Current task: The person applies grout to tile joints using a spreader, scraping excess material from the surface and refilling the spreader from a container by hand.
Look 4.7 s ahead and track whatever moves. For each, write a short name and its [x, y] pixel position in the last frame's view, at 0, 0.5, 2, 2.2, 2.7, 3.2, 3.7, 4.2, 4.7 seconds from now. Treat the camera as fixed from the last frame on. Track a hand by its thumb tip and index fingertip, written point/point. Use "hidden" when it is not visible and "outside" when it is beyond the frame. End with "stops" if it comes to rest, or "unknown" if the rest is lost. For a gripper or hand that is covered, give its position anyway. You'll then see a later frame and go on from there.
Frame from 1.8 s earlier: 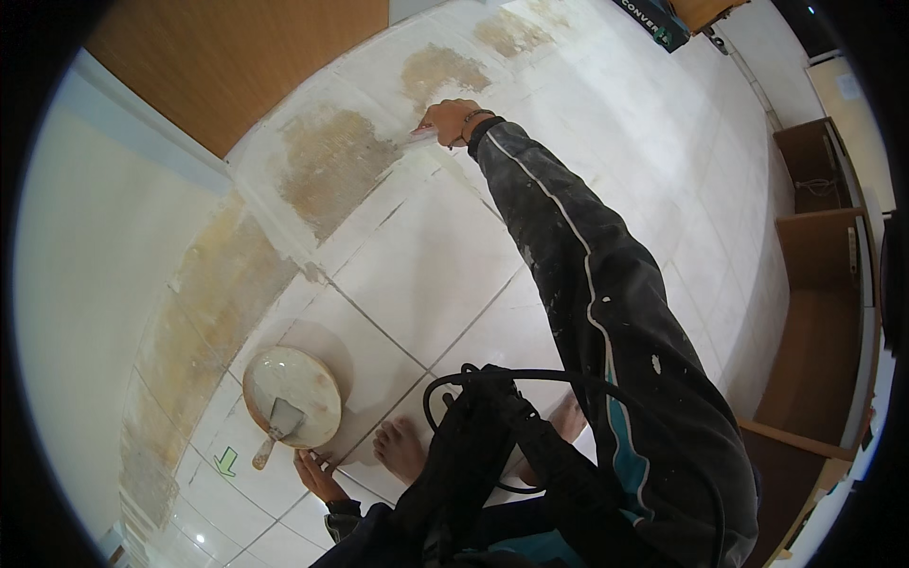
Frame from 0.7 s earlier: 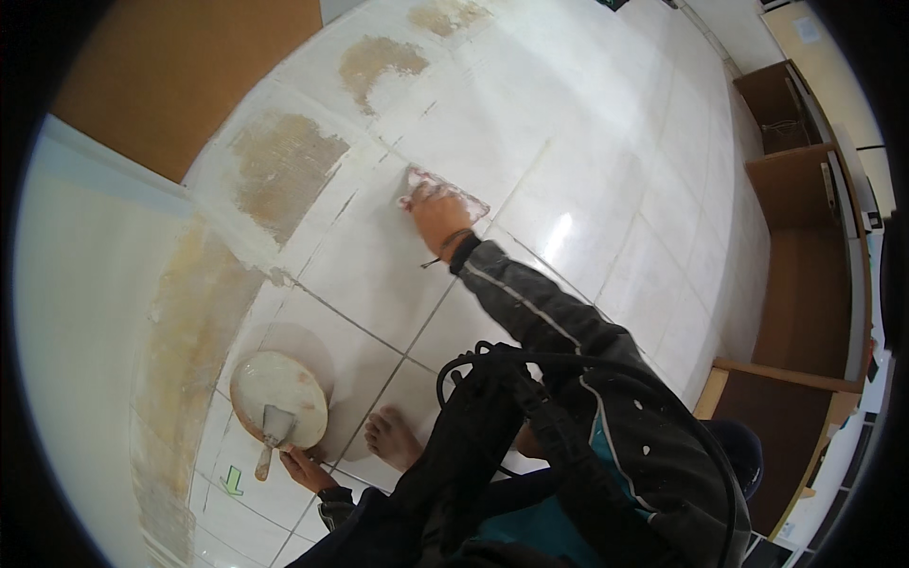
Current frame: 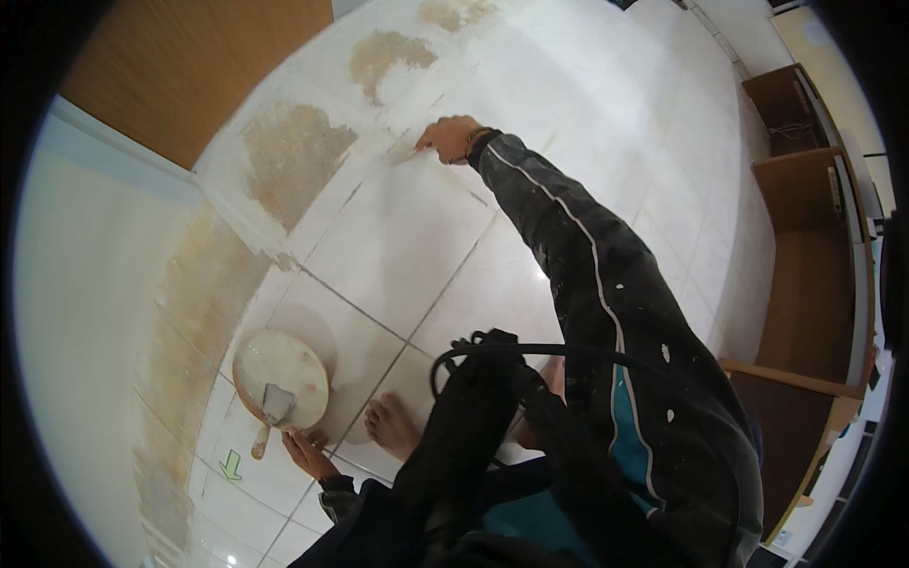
red plastic grout spreader: [413, 151] [477, 208] [524, 240] [520, 218] [518, 221] [455, 215] [454, 257] [452, 298] [521, 382]
round tub of grout: [280, 379] [280, 379] [280, 379] [287, 358] [296, 353] [305, 328] [312, 325] [306, 336] [311, 339]
putty knife with wooden handle: [271, 417] [271, 417] [271, 417] [266, 388] [270, 378] [280, 357] [280, 348] [274, 361] [278, 365]
left hand: [290, 429]/[290, 422] [298, 429]/[303, 428] [305, 387]/[300, 389] [304, 370]/[296, 371] [301, 341]/[296, 343] [307, 332]/[302, 332] [303, 332]/[302, 331] [294, 373]/[289, 371] [417, 491]/[396, 488]
right hand: [447, 151]/[421, 144] [516, 205]/[486, 202] [551, 235]/[530, 233] [531, 241]/[511, 226] [531, 230]/[505, 224] [478, 234]/[462, 223] [463, 283]/[441, 270] [483, 301]/[450, 292] [515, 412]/[501, 397]

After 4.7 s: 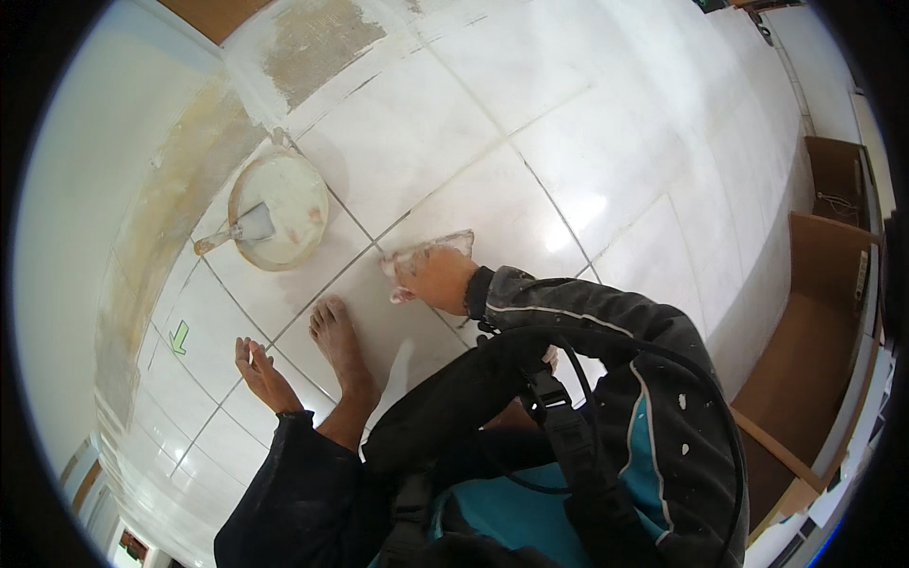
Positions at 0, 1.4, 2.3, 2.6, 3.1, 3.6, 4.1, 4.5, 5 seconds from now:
red plastic grout spreader: [425, 257] [476, 330] [241, 394] [261, 465] [257, 449] [231, 394] [233, 380] [229, 370] [193, 394]
round tub of grout: [278, 212] [278, 212] [278, 212] [278, 212] [199, 384] [301, 262] stops
putty knife with wooden handle: [239, 230] [239, 230] [239, 230] [239, 230] [176, 391] [178, 398] [181, 362] [181, 359] [171, 407]
left hand: [249, 349]/[240, 344] [361, 486]/[334, 481] [186, 442]/[180, 425] [168, 422]/[160, 402] [189, 413]/[178, 392] [174, 411]/[175, 402] [180, 375]/[190, 367] [176, 375]/[185, 362] [172, 421]/[167, 409]
right hand: [403, 294]/[392, 270] [479, 381]/[460, 353] [266, 418]/[241, 396] [275, 480]/[261, 466] [264, 456]/[262, 448] [235, 398]/[236, 389] [239, 381]/[241, 371] [236, 376]/[236, 367] [201, 399]/[198, 390]

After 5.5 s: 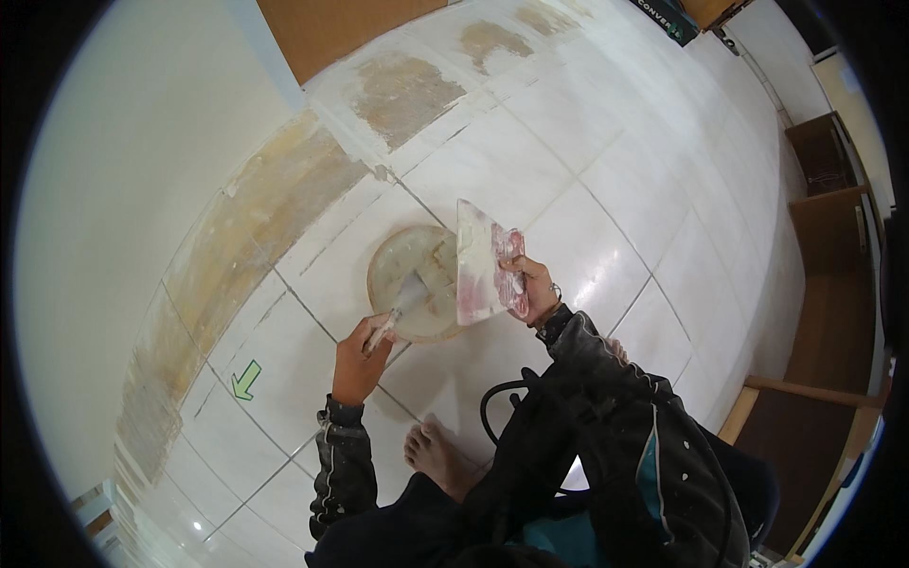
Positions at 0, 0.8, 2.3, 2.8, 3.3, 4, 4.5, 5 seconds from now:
red plastic grout spreader: [487, 264] [327, 165] [292, 197] [273, 177] [323, 137] [344, 128] [365, 105] [372, 78]
putty knife with wooden handle: [399, 308] [327, 284] [288, 343] [292, 338] [303, 322] [295, 320] [304, 286] [294, 290]
left hand: [391, 333]/[387, 316] [300, 276]/[287, 266] [252, 357]/[250, 350] [262, 352]/[258, 346] [277, 331]/[272, 327] [272, 333]/[267, 328] [287, 289]/[284, 283] [278, 300]/[274, 295]
right hand: [510, 265]/[497, 260] [341, 178]/[319, 170] [314, 192]/[289, 191] [288, 170]/[274, 173] [340, 137]/[318, 137] [357, 133]/[337, 130] [372, 118]/[356, 109] [384, 83]/[376, 75]

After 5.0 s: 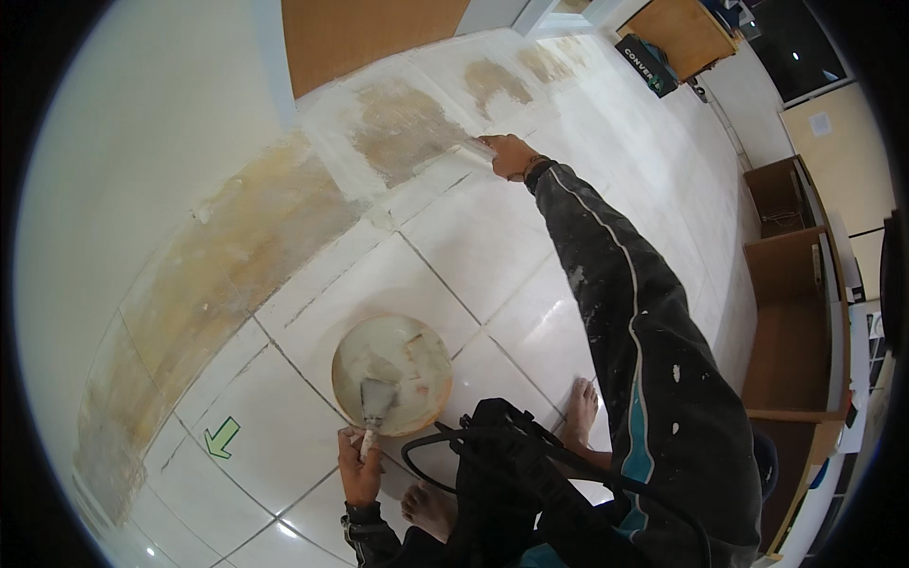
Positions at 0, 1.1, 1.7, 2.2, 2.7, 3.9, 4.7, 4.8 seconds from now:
red plastic grout spreader: [479, 149] [446, 181] [387, 197] [431, 288] [431, 283] [411, 354] [464, 342] [496, 375]
putty knife with wooden handle: [374, 416] [344, 422] [358, 401] [371, 488] [379, 445] [374, 480] [412, 476] [418, 493]
left hand: [375, 446]/[363, 435] [345, 446]/[337, 436] [352, 425]/[347, 418] [368, 518]/[357, 504] [360, 468]/[358, 461] [380, 501]/[359, 481] [419, 497]/[397, 479] [423, 511]/[400, 492]
right hand: [501, 165]/[480, 145] [472, 182]/[442, 180] [405, 210]/[391, 196] [457, 294]/[425, 286] [454, 299]/[422, 290] [401, 383]/[385, 358] [502, 341]/[477, 339] [525, 380]/[501, 379]

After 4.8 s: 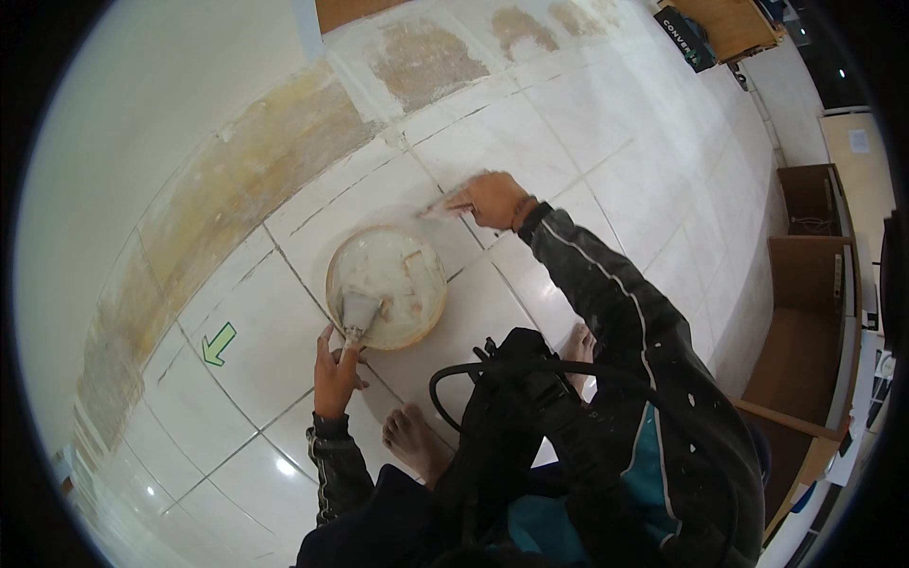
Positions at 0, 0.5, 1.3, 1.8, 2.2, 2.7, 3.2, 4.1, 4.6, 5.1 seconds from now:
red plastic grout spreader: [447, 202] [459, 270] [375, 254] [471, 228] [512, 267] [506, 238] [453, 245] [597, 327] [600, 315] [611, 390]
round tub of grout: [386, 287] [386, 287] [350, 311] [388, 303] [374, 326] [370, 305] [339, 318] [396, 333] [403, 349] [407, 379]
putty knife with wooden handle: [355, 327] [333, 390] [307, 352] [357, 339] [343, 377] [347, 338] [321, 362] [398, 384] [395, 399] [412, 428]
left hand: [353, 343]/[339, 327] [326, 416]/[325, 412] [297, 362]/[297, 358] [362, 352]/[358, 348] [352, 403]/[349, 395] [371, 340]/[372, 345] [323, 372]/[330, 376] [454, 409]/[446, 406] [454, 425]/[443, 425] [482, 468]/[467, 460]
right hand: [477, 210]/[454, 208] [464, 273]/[467, 257] [399, 280]/[392, 266] [507, 235]/[481, 231] [532, 294]/[514, 266] [490, 253]/[496, 227] [482, 257]/[455, 239] [597, 349]/[588, 335] [617, 334]/[603, 311] [613, 404]/[601, 398]

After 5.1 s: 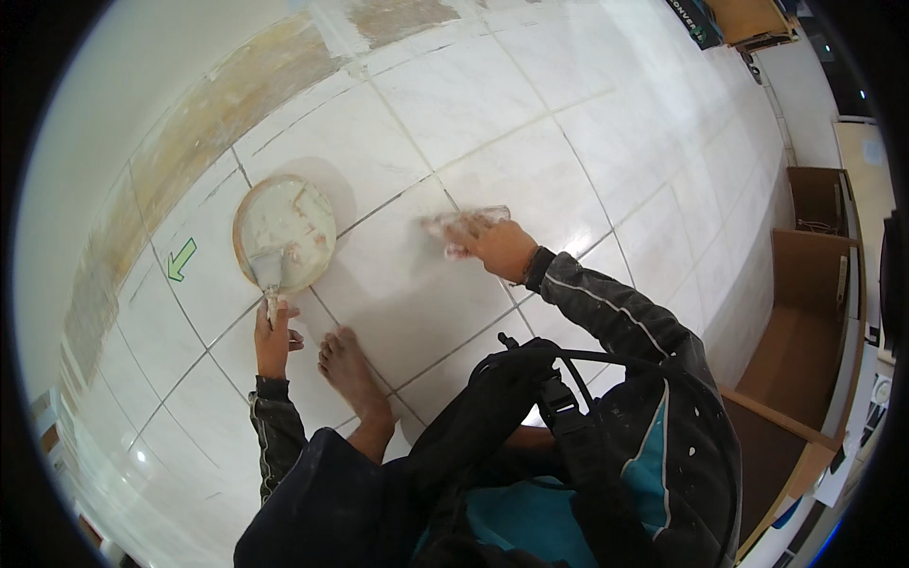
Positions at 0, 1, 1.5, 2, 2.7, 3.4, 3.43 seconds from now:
red plastic grout spreader: [464, 226] [424, 240] [377, 267] [450, 207] [458, 204] [679, 320] [692, 322]
round tub of grout: [284, 233] [284, 233] [284, 233] [284, 233] [284, 233] [321, 226] [320, 225]
putty knife with wooden handle: [270, 285] [275, 299] [275, 299] [275, 299] [275, 299] [297, 285] [297, 290]
left hand: [280, 300]/[280, 298] [247, 372]/[244, 358] [276, 395]/[273, 378] [270, 347]/[268, 337] [249, 343]/[245, 328] [288, 337]/[276, 319] [286, 343]/[277, 329]
right hand: [474, 253]/[447, 233] [456, 262]/[426, 242] [398, 292]/[377, 272] [439, 232]/[438, 197] [477, 226]/[440, 194] [713, 333]/[669, 318] [727, 337]/[690, 321]

